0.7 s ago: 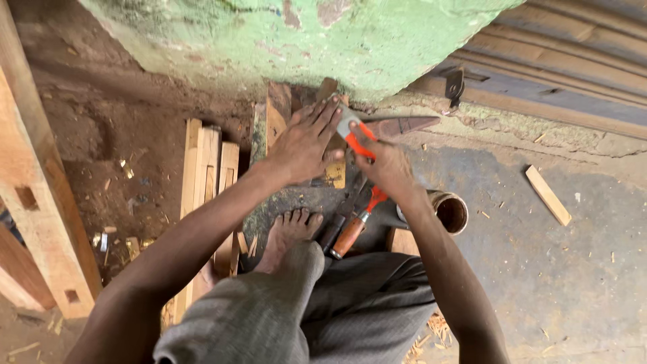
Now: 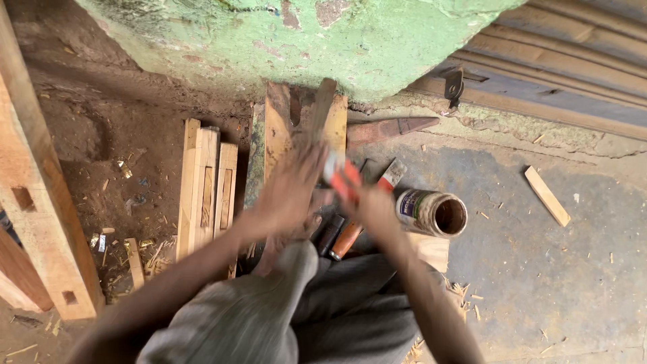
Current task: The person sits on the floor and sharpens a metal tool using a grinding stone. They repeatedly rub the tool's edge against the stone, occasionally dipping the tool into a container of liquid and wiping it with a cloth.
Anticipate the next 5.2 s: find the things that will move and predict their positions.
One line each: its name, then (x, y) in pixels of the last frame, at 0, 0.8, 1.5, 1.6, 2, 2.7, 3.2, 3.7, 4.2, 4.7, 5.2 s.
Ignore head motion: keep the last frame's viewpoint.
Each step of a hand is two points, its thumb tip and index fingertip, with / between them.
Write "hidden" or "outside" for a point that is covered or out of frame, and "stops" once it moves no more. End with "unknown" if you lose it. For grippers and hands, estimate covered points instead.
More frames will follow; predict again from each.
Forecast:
wide orange chisel with light wooden handle: (349, 186) (346, 180) (355, 148) (357, 134) (348, 216) (364, 168) (352, 195) stops
left hand: (333, 190)/(326, 143) (331, 183)/(325, 142) (334, 155)/(335, 114) (339, 137)/(334, 97) (316, 205)/(313, 172) (314, 142)/(313, 125) (350, 145)/(341, 143) (338, 144)/(325, 160) (346, 153)/(346, 135) (346, 151)/(356, 130) (339, 152)/(336, 156)
right hand: (344, 192)/(340, 175) (338, 192)/(342, 183) (349, 163)/(349, 137) (350, 150)/(349, 124) (336, 225)/(345, 188) (385, 159)/(353, 158) (370, 183)/(341, 198) (373, 185)/(343, 203) (371, 186)/(342, 204) (370, 186)/(335, 199) (371, 188)/(340, 208)

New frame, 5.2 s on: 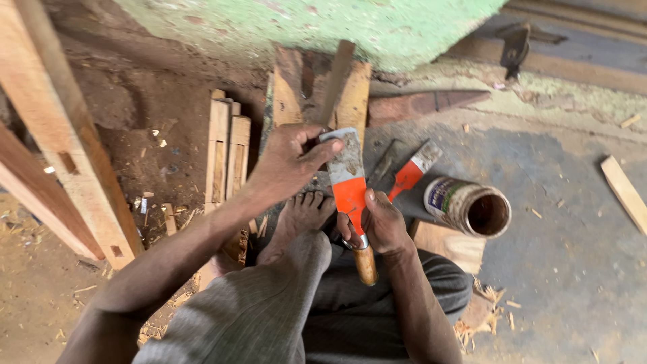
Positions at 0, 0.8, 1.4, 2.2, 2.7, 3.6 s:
wide orange chisel with light wooden handle: (351, 201) (332, 215) (355, 171) (353, 160) (349, 189) (358, 94)
left hand: (337, 146)/(336, 148) (313, 139)/(302, 167) (299, 141)/(290, 103) (333, 174)/(327, 117) (323, 201)/(321, 141) (349, 126)/(340, 92)
right hand: (376, 188)/(340, 207) (371, 207)/(332, 188) (334, 175)/(345, 135) (345, 166)/(344, 134) (336, 193)/(336, 162) (343, 112)/(345, 95)

